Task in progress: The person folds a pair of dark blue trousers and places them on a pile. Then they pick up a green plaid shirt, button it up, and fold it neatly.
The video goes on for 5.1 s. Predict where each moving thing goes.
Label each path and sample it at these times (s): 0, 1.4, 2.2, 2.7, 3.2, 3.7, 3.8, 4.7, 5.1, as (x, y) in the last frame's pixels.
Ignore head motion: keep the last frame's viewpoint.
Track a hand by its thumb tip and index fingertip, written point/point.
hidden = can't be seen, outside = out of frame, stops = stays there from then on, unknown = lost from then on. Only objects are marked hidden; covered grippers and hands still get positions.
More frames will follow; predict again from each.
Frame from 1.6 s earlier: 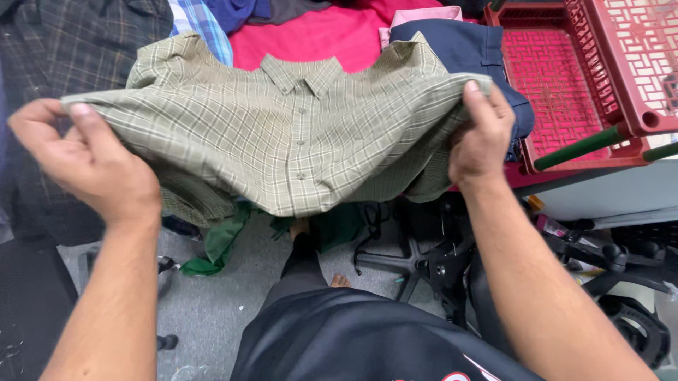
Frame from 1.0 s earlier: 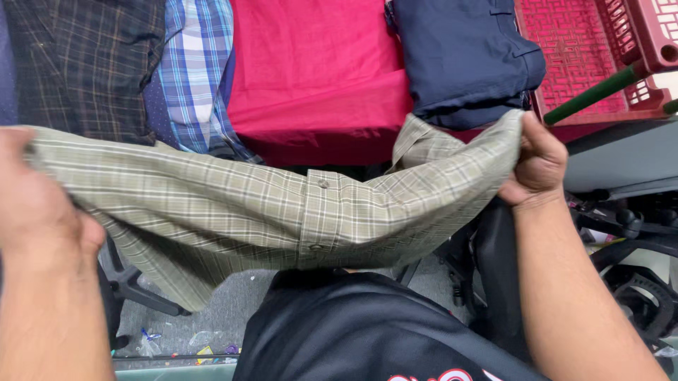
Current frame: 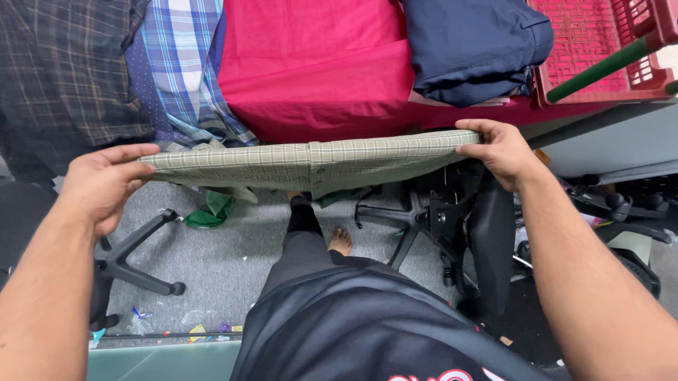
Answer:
green plaid shirt: (312, 169) (309, 50) (310, 71) (302, 62) (289, 37) (280, 41) (281, 40) (253, 38) (254, 35)
left hand: (149, 165)/(155, 148) outside outside (356, 97)/(353, 60) (345, 110)/(337, 81) (353, 122)/(347, 88) (354, 128)/(351, 93) (296, 111)/(292, 110) (355, 145)/(344, 147)
right hand: (462, 147)/(457, 127) outside outside (436, 29)/(472, 10) (415, 52)/(449, 32) (406, 27)/(420, 15) (394, 22)/(406, 7) (357, 103)/(373, 81) (358, 122)/(377, 116)

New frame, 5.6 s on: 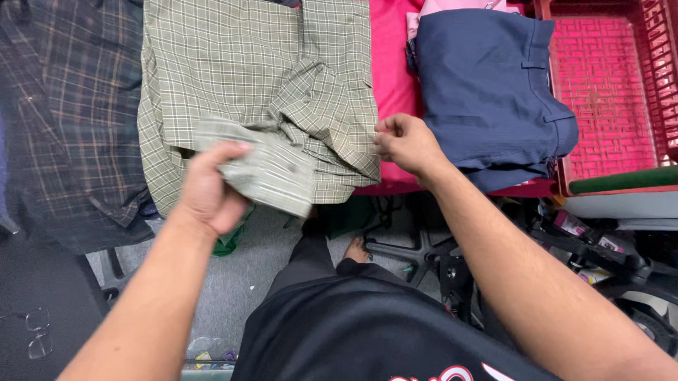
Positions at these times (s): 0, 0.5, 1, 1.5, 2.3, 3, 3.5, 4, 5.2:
green plaid shirt: (260, 95) (259, 93) (259, 102) (254, 110) (262, 115) (256, 104) (275, 107) (279, 122) (267, 116)
left hand: (245, 147)/(264, 136) (248, 116)/(261, 127) (305, 130)/(303, 142) (312, 62)/(288, 56) (366, 90)/(360, 42) (277, 135)/(273, 137) (256, 145)/(258, 159) (181, 125)/(181, 130) (235, 129)/(237, 117)
right hand: (375, 135)/(374, 131) (368, 179)/(374, 157) (376, 185)/(370, 177) (353, 143)/(359, 129) (341, 158)/(355, 122) (331, 156)/(352, 113) (332, 189)/(327, 160) (317, 179)/(324, 152) (299, 149)/(314, 114)

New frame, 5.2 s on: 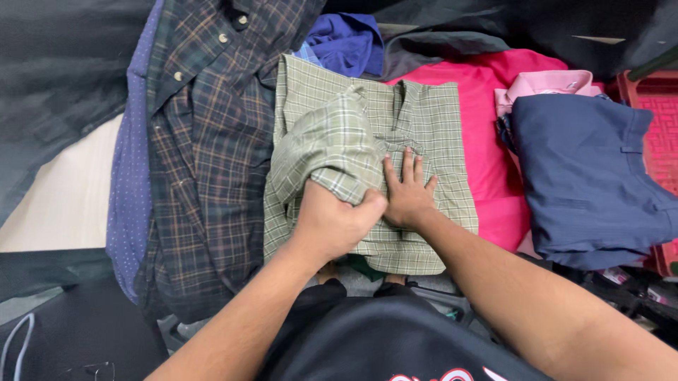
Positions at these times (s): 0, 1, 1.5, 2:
green plaid shirt: (366, 169) (351, 168) (338, 163) (339, 166)
left hand: (377, 194)/(379, 183) (404, 208)/(399, 197) (371, 174)/(369, 138) (402, 143)/(381, 136)
right hand: (373, 194)/(386, 160) (496, 129)/(450, 136) (491, 124)/(450, 145) (464, 148)/(450, 141)

